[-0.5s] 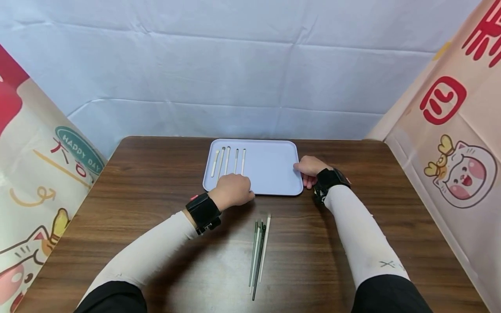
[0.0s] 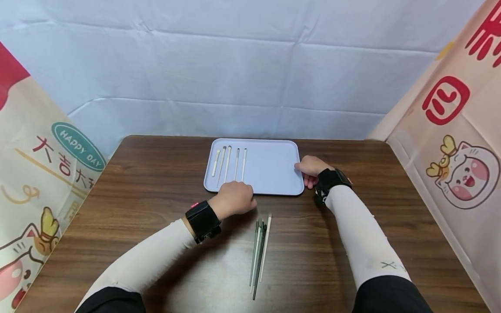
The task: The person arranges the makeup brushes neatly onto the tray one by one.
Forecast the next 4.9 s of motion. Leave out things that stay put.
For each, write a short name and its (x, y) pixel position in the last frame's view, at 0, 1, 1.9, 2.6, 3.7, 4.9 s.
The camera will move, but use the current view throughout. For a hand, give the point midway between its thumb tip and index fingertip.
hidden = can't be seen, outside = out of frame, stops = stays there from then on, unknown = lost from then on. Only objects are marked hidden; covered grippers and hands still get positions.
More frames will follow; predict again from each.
slim green makeup brush: (254, 254) (254, 254) (252, 253) (248, 252) (239, 243) (247, 196)
left hand: (254, 203) (257, 225) (255, 236) (253, 239) (250, 236) (256, 190)

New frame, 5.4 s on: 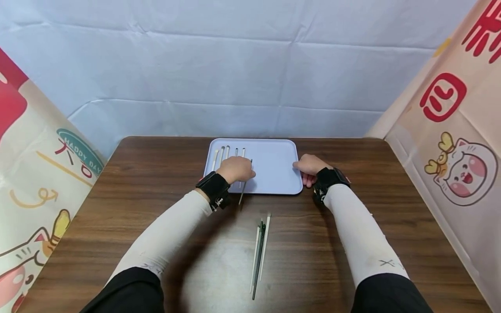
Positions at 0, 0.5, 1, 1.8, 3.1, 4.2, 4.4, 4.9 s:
slim green makeup brush: (246, 182) (247, 172) (250, 170) stops
left hand: (254, 175) (257, 166) (258, 161) stops

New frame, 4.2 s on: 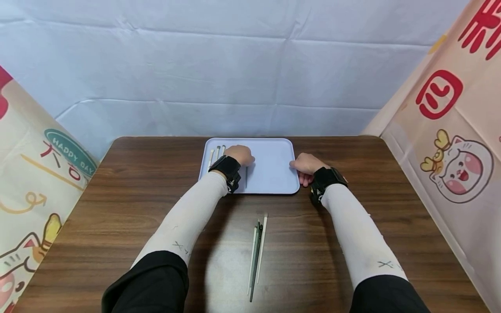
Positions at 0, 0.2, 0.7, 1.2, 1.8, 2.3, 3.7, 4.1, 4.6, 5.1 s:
left hand: (255, 161) (254, 161) (255, 160) (256, 163) (257, 171) (253, 181) (250, 218) (250, 232) (251, 244) (253, 250)

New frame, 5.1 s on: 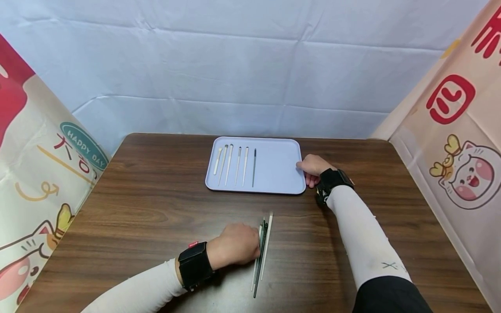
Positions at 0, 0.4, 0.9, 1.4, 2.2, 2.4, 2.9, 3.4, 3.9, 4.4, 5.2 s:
white makeup brush with dark tip: (256, 257) (255, 257) (251, 251) (247, 242) (248, 226) (249, 221) (254, 203) (258, 185) (261, 172) (264, 167) (262, 166)
left hand: (258, 247) (258, 248) (257, 249) (255, 241) (257, 223) (257, 219) (262, 203) (266, 185) (269, 170) (272, 165) (270, 160)

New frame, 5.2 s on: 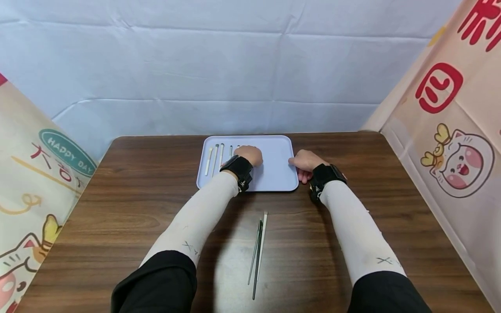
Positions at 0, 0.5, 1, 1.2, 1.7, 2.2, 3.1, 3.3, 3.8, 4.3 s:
left hand: (262, 159) (262, 159) (263, 160) (263, 160) (261, 161) (261, 161) (260, 173) (259, 177) (252, 187) (249, 204)

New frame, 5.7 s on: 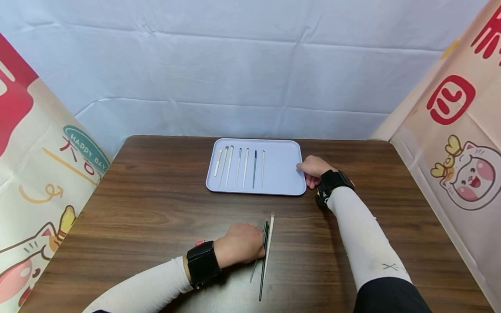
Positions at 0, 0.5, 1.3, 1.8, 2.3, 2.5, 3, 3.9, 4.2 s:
green pointed makeup brush: (259, 251) (252, 242) (256, 218) (263, 199) (269, 185) (269, 181) (271, 173) stops
left hand: (263, 247) (262, 241) (263, 219) (271, 202) (277, 188) (278, 183) (280, 176) (281, 166) (281, 167)

